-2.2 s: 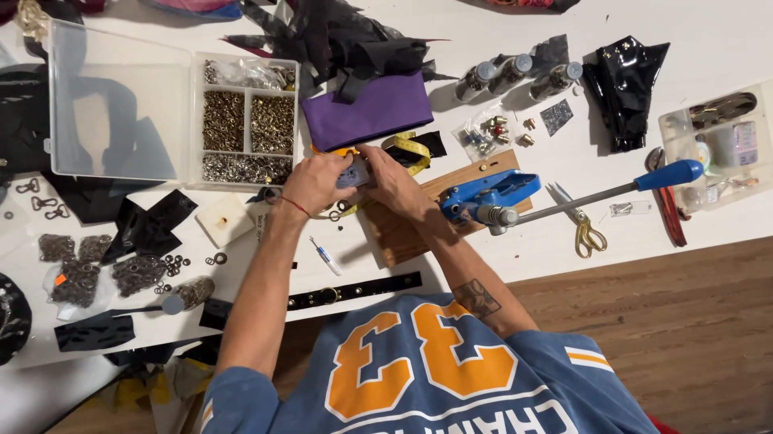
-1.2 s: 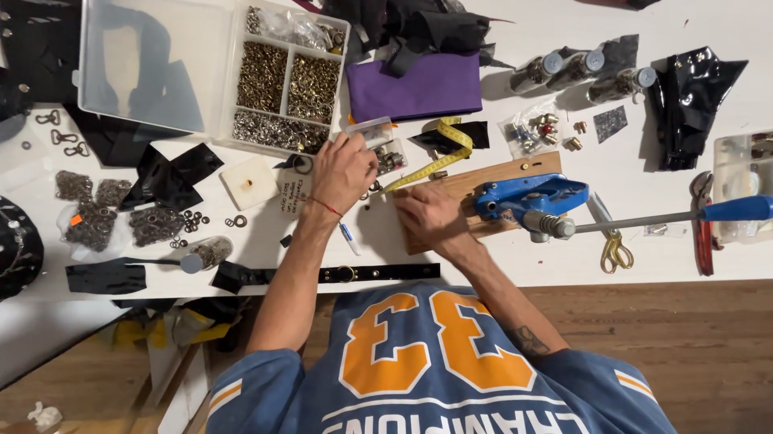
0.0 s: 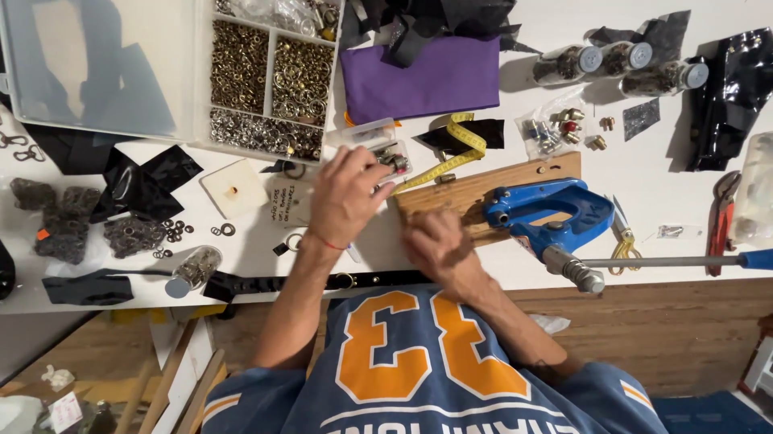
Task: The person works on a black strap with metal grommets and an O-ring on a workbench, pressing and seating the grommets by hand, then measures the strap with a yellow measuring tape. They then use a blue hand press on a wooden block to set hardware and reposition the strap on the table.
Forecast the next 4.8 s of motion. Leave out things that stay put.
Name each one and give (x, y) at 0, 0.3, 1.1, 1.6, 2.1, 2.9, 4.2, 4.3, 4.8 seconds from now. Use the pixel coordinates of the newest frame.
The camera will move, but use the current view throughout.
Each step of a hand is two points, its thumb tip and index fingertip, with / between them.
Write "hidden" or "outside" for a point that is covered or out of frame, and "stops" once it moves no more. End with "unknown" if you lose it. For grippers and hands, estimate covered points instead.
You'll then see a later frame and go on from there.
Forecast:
blue hand press on wooden block: (531, 212) (531, 212) (531, 212) (531, 212) (564, 216) (545, 242) (551, 214) (551, 211) (558, 221)
small metal press die: hidden hidden (428, 246) (451, 295) hidden hidden hidden hidden hidden
left hand: (390, 182)/(384, 170) (435, 168)/(433, 169) (430, 252)/(431, 238) (455, 301)/(455, 288) (496, 289)/(503, 274) (513, 276)/(516, 263) (514, 242)/(511, 211) stops
right hand: (406, 247)/(404, 233) (437, 187)/(443, 174) (430, 201)/(435, 188) (516, 264)/(529, 257) (544, 231)/(561, 218) (518, 262)/(529, 241) (522, 226)/(530, 211) (524, 223)/(530, 211) (528, 237)/(542, 221)

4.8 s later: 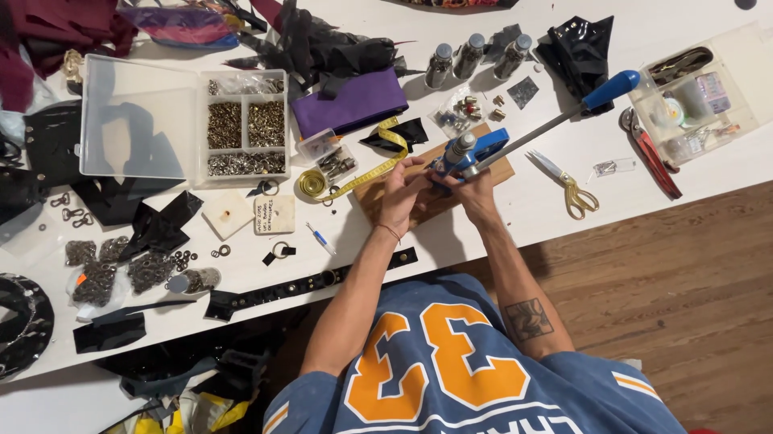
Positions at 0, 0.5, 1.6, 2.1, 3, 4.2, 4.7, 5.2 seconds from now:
blue hand press on wooden block: (458, 165) (461, 163) (455, 160) (458, 162) (455, 168) (467, 177) stops
left hand: (429, 178)/(423, 162) (431, 175)/(426, 164) (431, 183)/(436, 162) (433, 188)/(426, 156) (448, 176)/(426, 146) (441, 231)/(433, 173) (438, 226)/(431, 162) (412, 217)/(403, 162)
right hand: (436, 175)/(441, 162) (444, 175)/(453, 157) (434, 173)/(443, 144) (448, 180)/(463, 171) (586, 194)/(593, 183) unknown

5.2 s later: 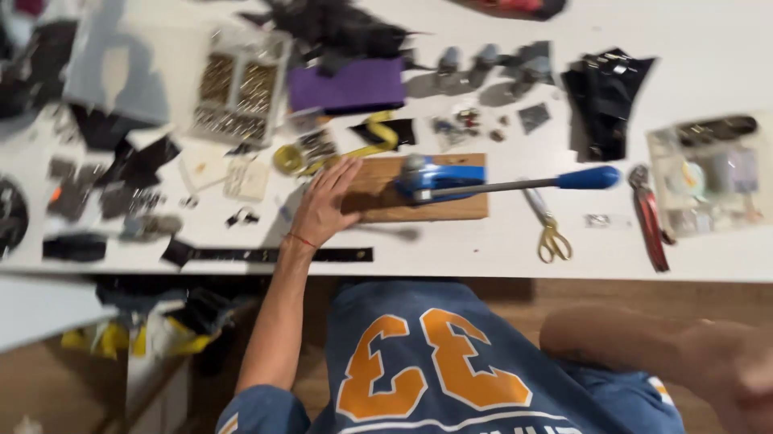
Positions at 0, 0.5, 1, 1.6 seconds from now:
blue hand press on wooden block: (425, 186) (404, 191) stops
long black strap with metal grommets: (268, 254) (260, 259) (245, 260) (235, 256)
left hand: (358, 220)/(356, 161) (252, 265)/(247, 251) (240, 273)/(239, 268) (204, 231)/(196, 221)

